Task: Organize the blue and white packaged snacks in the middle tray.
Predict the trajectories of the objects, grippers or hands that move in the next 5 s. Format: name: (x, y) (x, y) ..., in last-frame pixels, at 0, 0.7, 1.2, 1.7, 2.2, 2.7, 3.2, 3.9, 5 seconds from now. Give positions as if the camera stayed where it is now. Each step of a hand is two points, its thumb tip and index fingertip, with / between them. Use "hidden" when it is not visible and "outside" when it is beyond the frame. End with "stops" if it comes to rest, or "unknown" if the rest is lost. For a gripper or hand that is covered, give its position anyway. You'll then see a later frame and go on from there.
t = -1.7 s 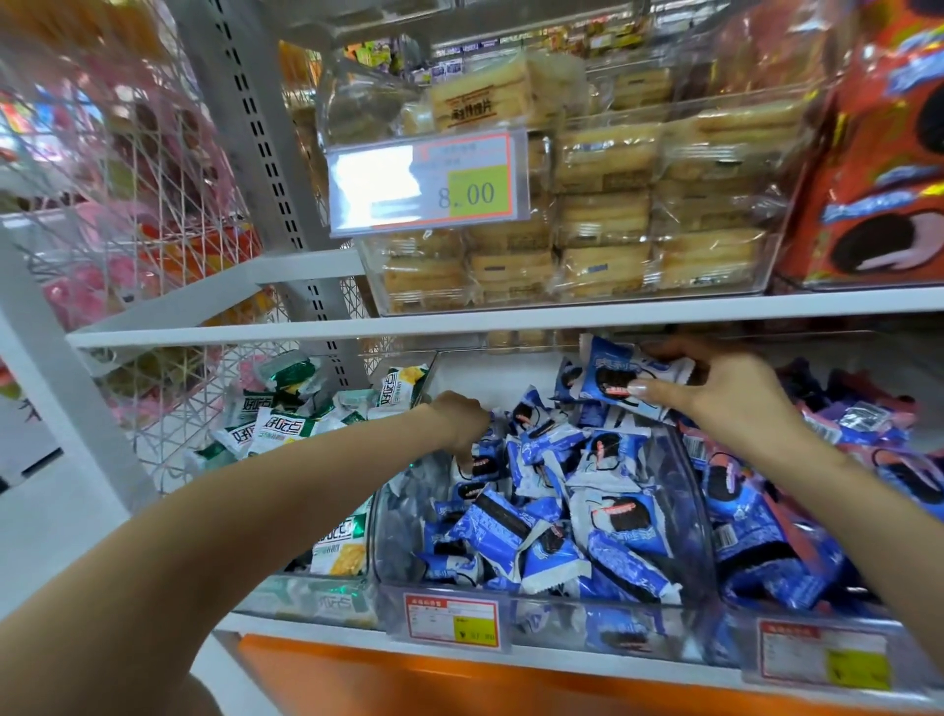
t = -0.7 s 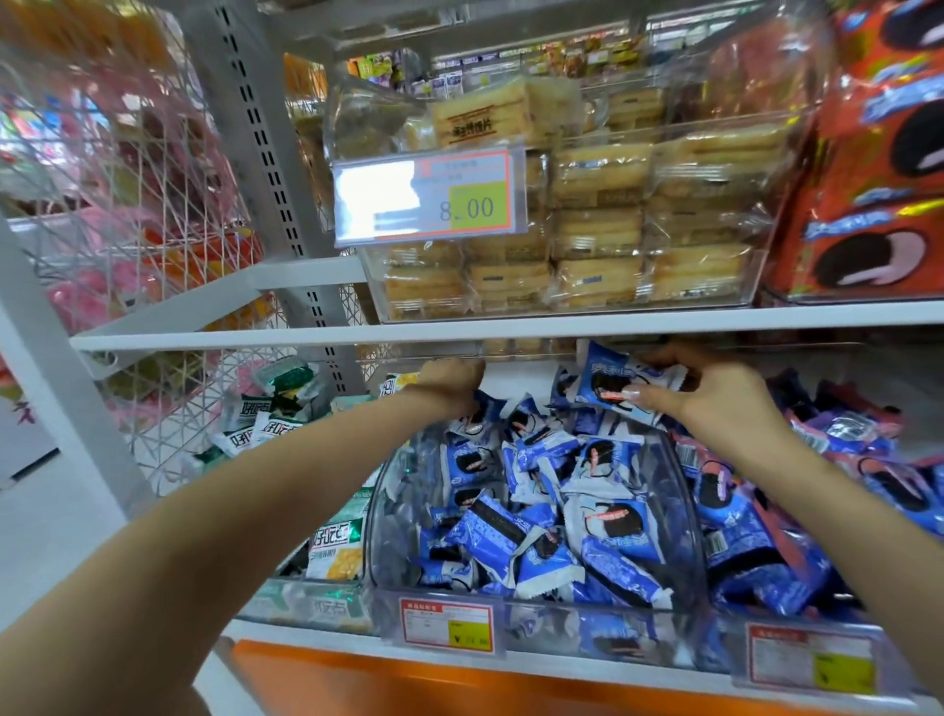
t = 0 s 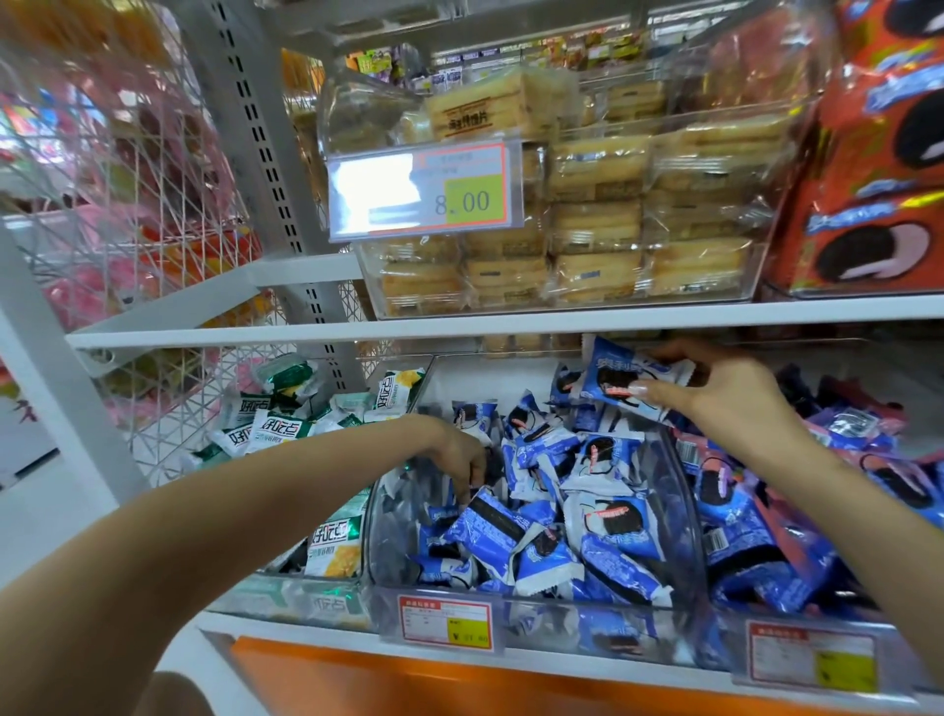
blue and white cookie packet: (630, 381) (630, 381) (637, 379) (603, 412) (616, 412) stops
blue and white cookie packet: (472, 418) (482, 423) (476, 425) (466, 383) (362, 403) (360, 410) (375, 402) (371, 403) (444, 534)
blue and white cookie packet: (493, 530) (493, 530) (493, 530) (493, 530) (490, 533) (570, 486) hidden hidden (541, 493)
left hand: (468, 498)/(476, 481) (481, 455)/(456, 423) (475, 430)/(480, 390) (482, 398)/(462, 359) (373, 403)/(347, 408) (373, 404)/(352, 415) (386, 395)/(366, 402) (388, 393)/(361, 409) (461, 520)/(477, 494)
right hand: (631, 375)/(645, 351) (630, 379)/(646, 358) (635, 377)/(653, 351) (599, 403)/(622, 383) (469, 543)/(455, 490) (550, 495)/(555, 456) (461, 517)/(470, 500) (461, 480)/(467, 448) (539, 402)/(553, 377)

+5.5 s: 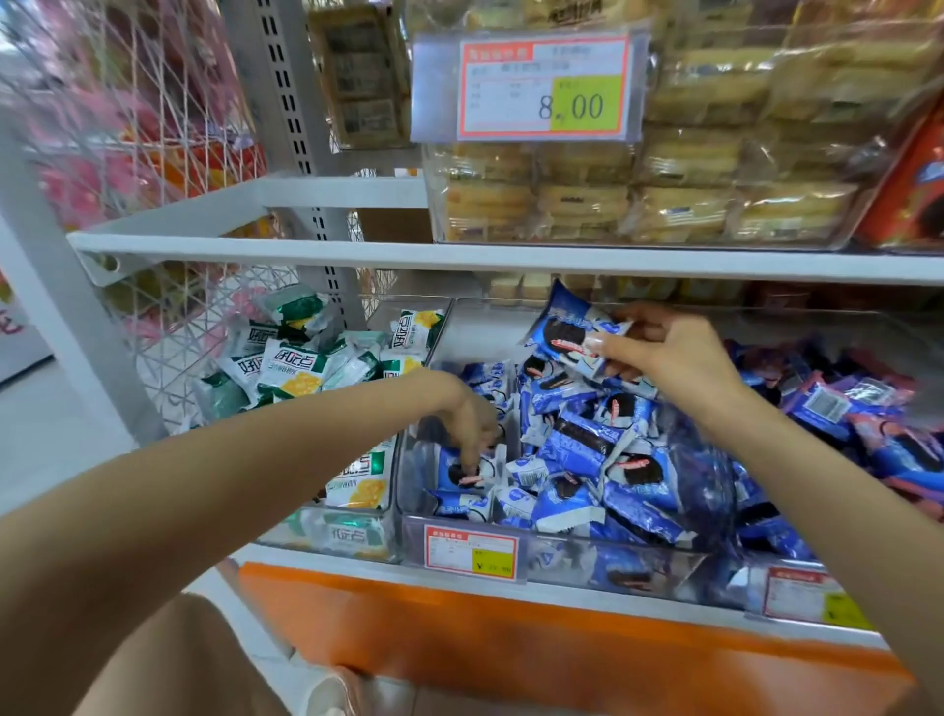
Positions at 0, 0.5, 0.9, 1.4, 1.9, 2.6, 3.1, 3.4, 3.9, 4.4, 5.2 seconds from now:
blue and white cookie packet: (466, 471) (476, 448) (473, 451) hidden hidden hidden hidden hidden hidden hidden hidden
blue and white cookie packet: (572, 334) (562, 345) (513, 362) (463, 469) (458, 463) (460, 466) (455, 477) (462, 490) stops
blue and white cookie packet: (578, 443) (578, 443) (578, 443) (578, 443) (578, 443) (578, 443) (578, 443) (578, 443) (576, 442) (575, 442) (559, 399)
left hand: (474, 468)/(468, 448) (482, 435)/(482, 415) (443, 376)/(428, 354) (426, 415)/(417, 380) (423, 420)/(417, 385) (424, 420)/(416, 385) (425, 421)/(417, 383) (425, 421)/(416, 385) (469, 421)/(471, 400) (480, 499)/(493, 435) (551, 389)/(548, 372)
right hand: (583, 338)/(595, 321) (571, 350)/(587, 330) (522, 380)/(526, 355) (469, 472)/(473, 442) (474, 455)/(478, 435) (469, 466)/(481, 440) (456, 506)/(471, 490) (461, 479)/(497, 462) (477, 452)/(487, 418) (567, 460)/(586, 414) (604, 390)/(559, 381)

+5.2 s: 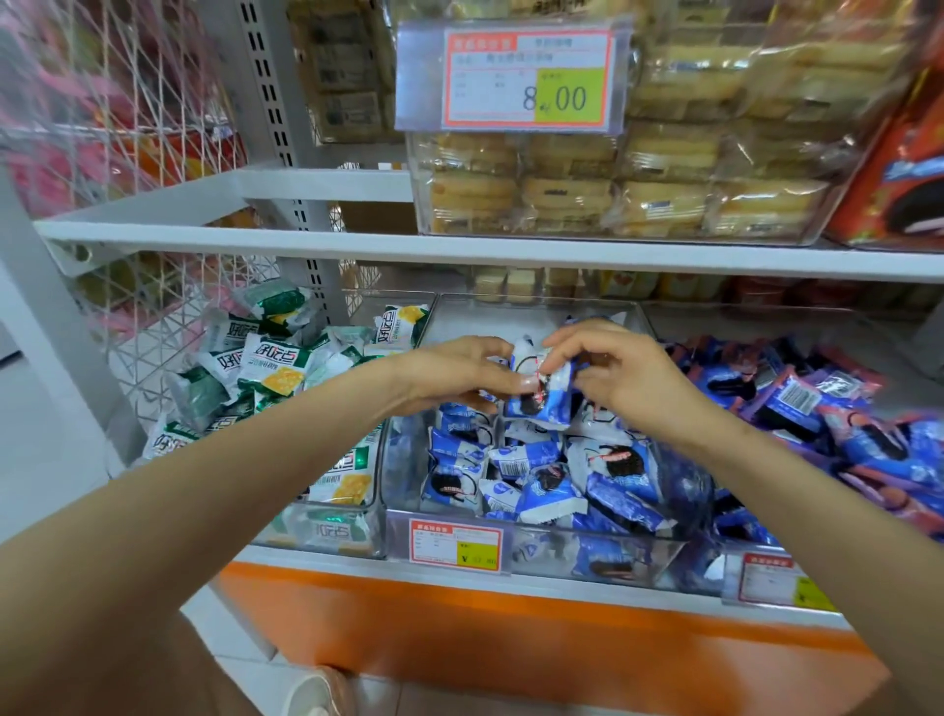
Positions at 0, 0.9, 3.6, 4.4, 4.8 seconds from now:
blue and white cookie packet: (543, 391) (472, 460) hidden hidden hidden
blue and white cookie packet: (550, 493) (548, 493) (543, 455) (551, 403) (487, 336)
left hand: (535, 382)/(533, 366) (454, 498)/(463, 461) (457, 508)/(456, 475) (538, 432)/(536, 394) (490, 352)/(492, 298)
right hand: (587, 383)/(543, 373) (540, 501)/(524, 463) (547, 442)/(529, 425) (569, 375)/(554, 392) (598, 374)/(573, 353)

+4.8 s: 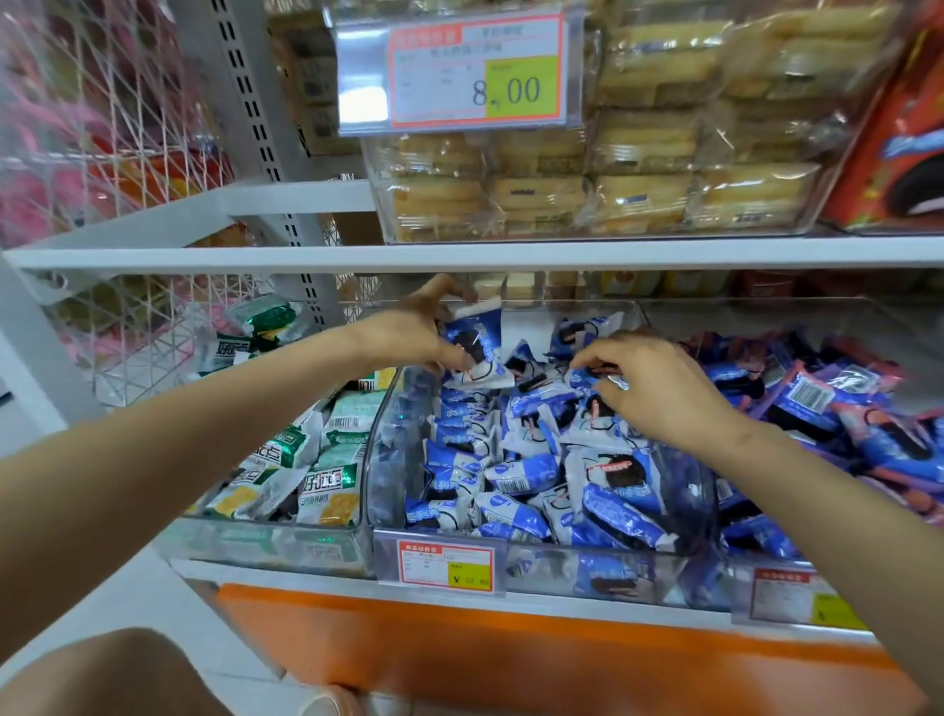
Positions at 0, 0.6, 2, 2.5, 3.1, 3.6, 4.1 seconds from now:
blue and white cookie packet: (475, 344) (485, 339) (461, 358) hidden hidden hidden hidden
blue and white cookie packet: (522, 363) (522, 363) (495, 334) (472, 362) (479, 362) (468, 381) hidden
blue and white cookie packet: (583, 334) (583, 334) (583, 334) (573, 343) (573, 342) (545, 320) (471, 372)
left hand: (478, 360)/(479, 305) (487, 348)/(485, 316) (482, 341)/(483, 317) (467, 371)/(467, 342) (481, 373)/(463, 347) (481, 334)/(480, 319) (468, 367)/(468, 349)
right hand: (593, 378)/(566, 357) (578, 387)/(566, 363) (583, 324)/(577, 303) (577, 328)/(589, 329) (567, 349)/(574, 325) (546, 328)/(547, 291) (519, 366)/(518, 343)

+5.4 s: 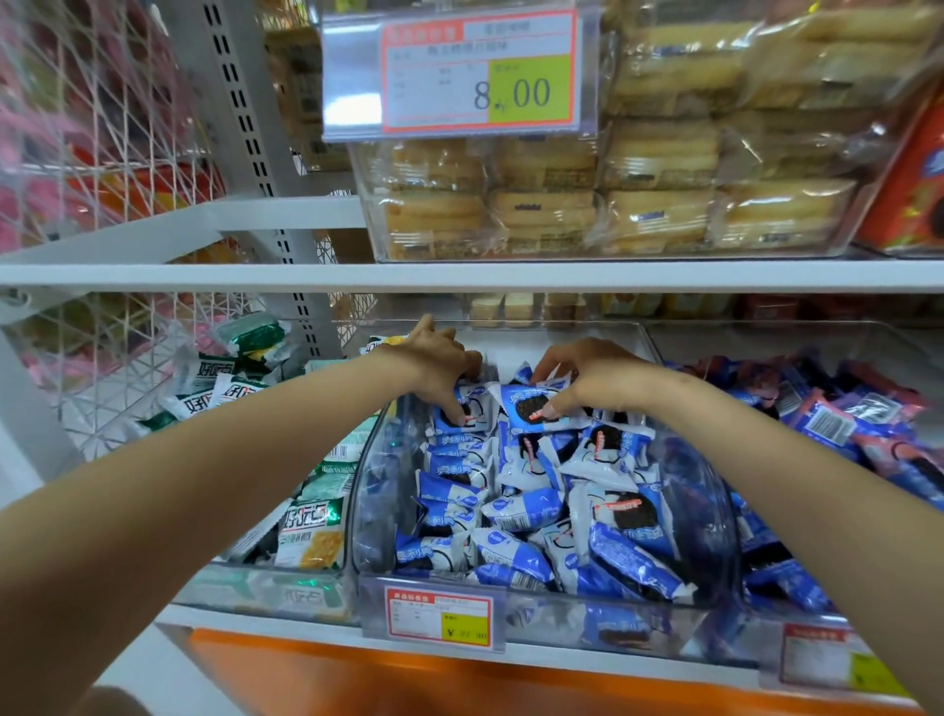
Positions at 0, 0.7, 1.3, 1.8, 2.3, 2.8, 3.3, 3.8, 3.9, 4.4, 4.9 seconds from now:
blue and white cookie packet: (538, 406) (519, 385) (462, 422) (467, 424) (464, 425) (460, 424) hidden hidden hidden hidden hidden
blue and white cookie packet: (608, 449) (608, 449) (603, 447) (606, 451) (591, 436) (544, 413) (455, 429) (459, 444) (459, 445) (460, 454) (444, 434)
blue and white cookie packet: hidden hidden hidden hidden hidden hidden (531, 456) (524, 456) (527, 455) (527, 454) (489, 358)
left hand: (476, 417)/(471, 363) (516, 382)/(511, 368) (468, 419)/(466, 389) (468, 433)/(475, 373) (461, 431)/(482, 379) (465, 425)/(460, 383) (461, 422)/(461, 393) (456, 431)/(458, 394) (455, 433)/(452, 396) (446, 445)/(437, 415) (451, 406)/(439, 387)
right hand: (536, 411)/(531, 380) (525, 392)/(523, 357) (612, 463)/(560, 428) (615, 465)/(575, 440) (608, 457)/(575, 421) (553, 422)/(526, 395) (517, 425)/(512, 396) (515, 460)/(500, 405) (519, 463)/(501, 407) (513, 466)/(501, 415) (492, 355)/(501, 337)

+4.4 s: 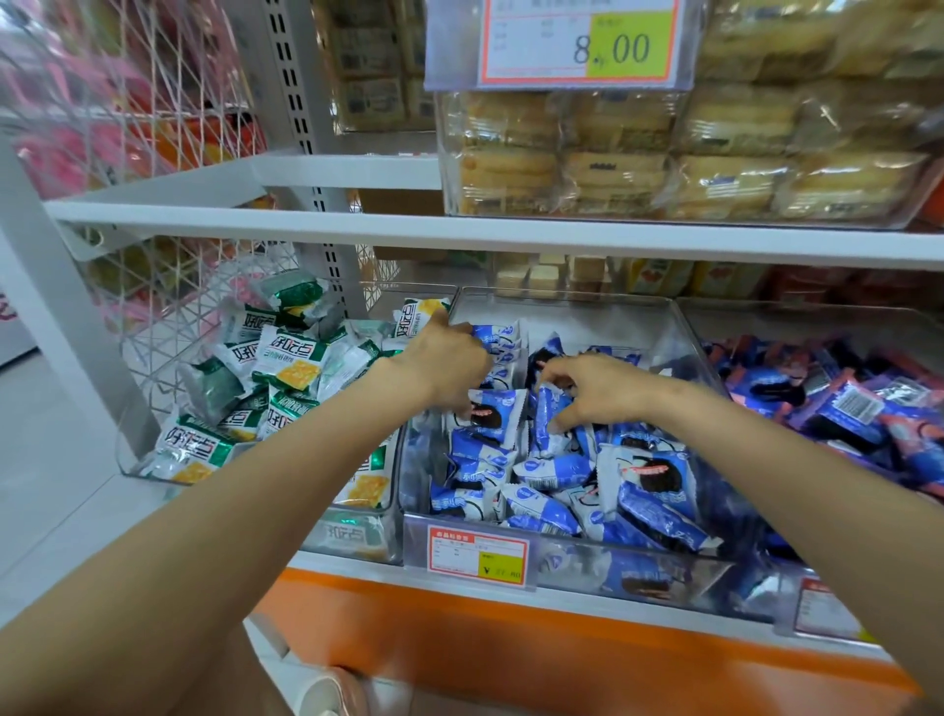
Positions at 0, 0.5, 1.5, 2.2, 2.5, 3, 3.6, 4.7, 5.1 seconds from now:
blue and white cookie packet: (490, 415) (480, 393) hidden hidden hidden hidden hidden hidden hidden
blue and white cookie packet: (556, 418) (528, 322) (481, 414) (489, 415) (487, 415) (478, 417) (478, 417) hidden hidden
blue and white cookie packet: hidden (547, 427) (547, 427) (547, 428) (551, 427) (531, 383) (507, 373) (483, 428) (479, 417)
blue and white cookie packet: hidden hidden hidden hidden hidden (551, 445) (551, 445) (586, 395) (552, 399)
left hand: (477, 406)/(469, 377) (488, 367)/(477, 348) (445, 332)/(442, 329) (477, 395)/(507, 411) (480, 398)/(520, 400) (531, 400)/(522, 370) (523, 390)/(517, 332) (494, 416)/(491, 391) (562, 386)/(547, 345)
right hand: (542, 428)/(531, 381) (531, 319)/(540, 303) (487, 391)/(504, 369) (541, 439)/(544, 401) (542, 443)/(541, 393) (541, 379)/(545, 349) (515, 398)/(512, 375) (610, 366)/(601, 371) (580, 357)/(572, 349)

